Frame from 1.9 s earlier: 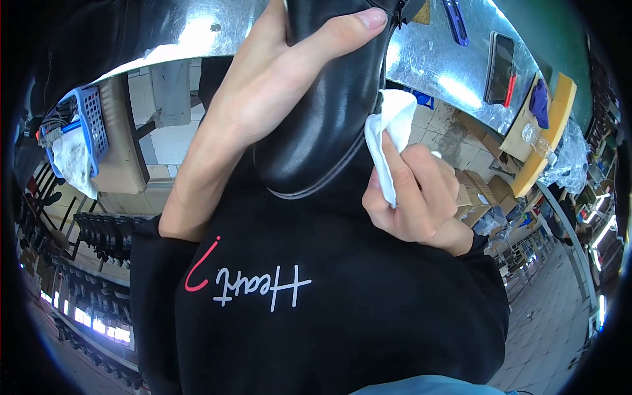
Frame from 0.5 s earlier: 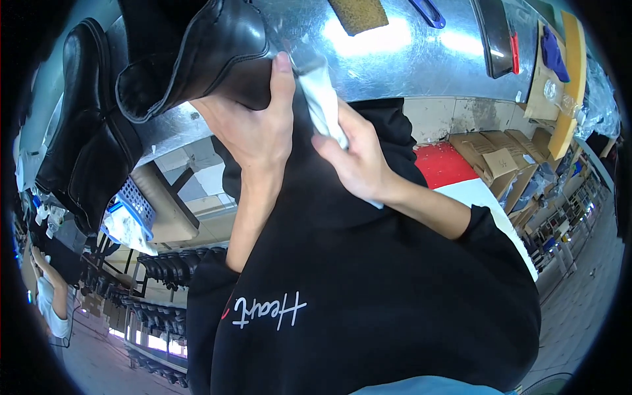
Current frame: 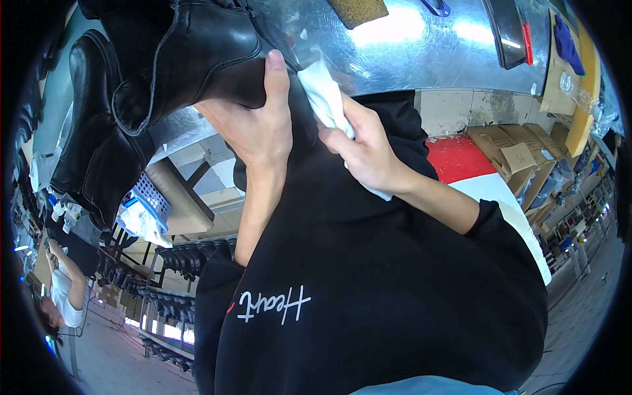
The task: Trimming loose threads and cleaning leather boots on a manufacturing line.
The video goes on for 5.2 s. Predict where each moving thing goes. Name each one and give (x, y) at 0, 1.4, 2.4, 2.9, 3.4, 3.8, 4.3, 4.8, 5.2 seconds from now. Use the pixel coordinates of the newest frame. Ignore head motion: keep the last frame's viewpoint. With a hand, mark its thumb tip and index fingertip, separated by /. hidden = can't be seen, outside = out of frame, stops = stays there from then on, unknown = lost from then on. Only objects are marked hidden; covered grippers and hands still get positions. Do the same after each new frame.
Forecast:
white cleaning cloth: (326, 99) (330, 107) (348, 108) (372, 188) (366, 185) (371, 161) (383, 119) (353, 119) (351, 122)
left hand: (287, 59)/(214, 50) (280, 57)/(222, 47) (275, 74)/(206, 62) (327, 161)/(346, 147) (329, 138)/(322, 152) (346, 159)/(348, 155) (296, 157)/(272, 144) (295, 90)/(212, 73) (296, 88)/(211, 74)
right hand: (327, 134)/(315, 115) (321, 130)/(315, 102) (352, 109)/(329, 106) (387, 162)/(356, 194) (371, 208)/(354, 215) (375, 155)/(343, 138) (376, 81)/(356, 93) (327, 100)/(319, 101) (329, 104)/(323, 111)

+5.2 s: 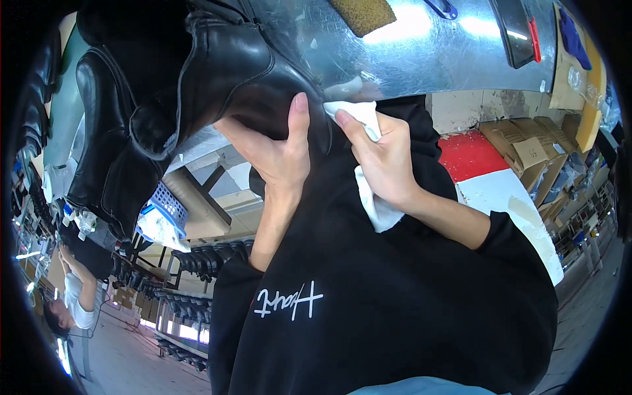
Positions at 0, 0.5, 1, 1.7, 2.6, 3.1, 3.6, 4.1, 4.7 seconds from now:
black leather ankle boot: (229, 69) (226, 71) (217, 70) (214, 71) (192, 128) (190, 153) (182, 187) (194, 170) (213, 112)
white cleaning cloth: (363, 128) (362, 128) (350, 133) (346, 117) (363, 148) (369, 182) (372, 178) (362, 154) (357, 130)
left hand: (307, 97)/(222, 87) (306, 96)/(219, 87) (302, 70)/(221, 66) (284, 75)/(216, 75) (204, 143)/(208, 102) (188, 183)/(226, 107) (237, 182)/(177, 137) (287, 158)/(207, 129) (287, 123)/(237, 100)
right hand: (341, 112)/(335, 118) (341, 115)/(334, 117) (334, 123)/(329, 133) (329, 104)/(318, 111) (335, 160)/(326, 134) (335, 210)/(330, 169) (339, 197)/(339, 173) (331, 169)/(352, 159) (335, 151)/(346, 143)

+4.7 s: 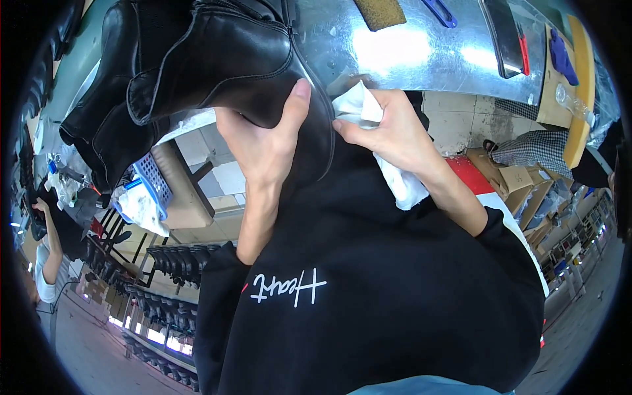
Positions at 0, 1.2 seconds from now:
right hand: (340, 128)/(351, 125) (336, 132)/(334, 119)

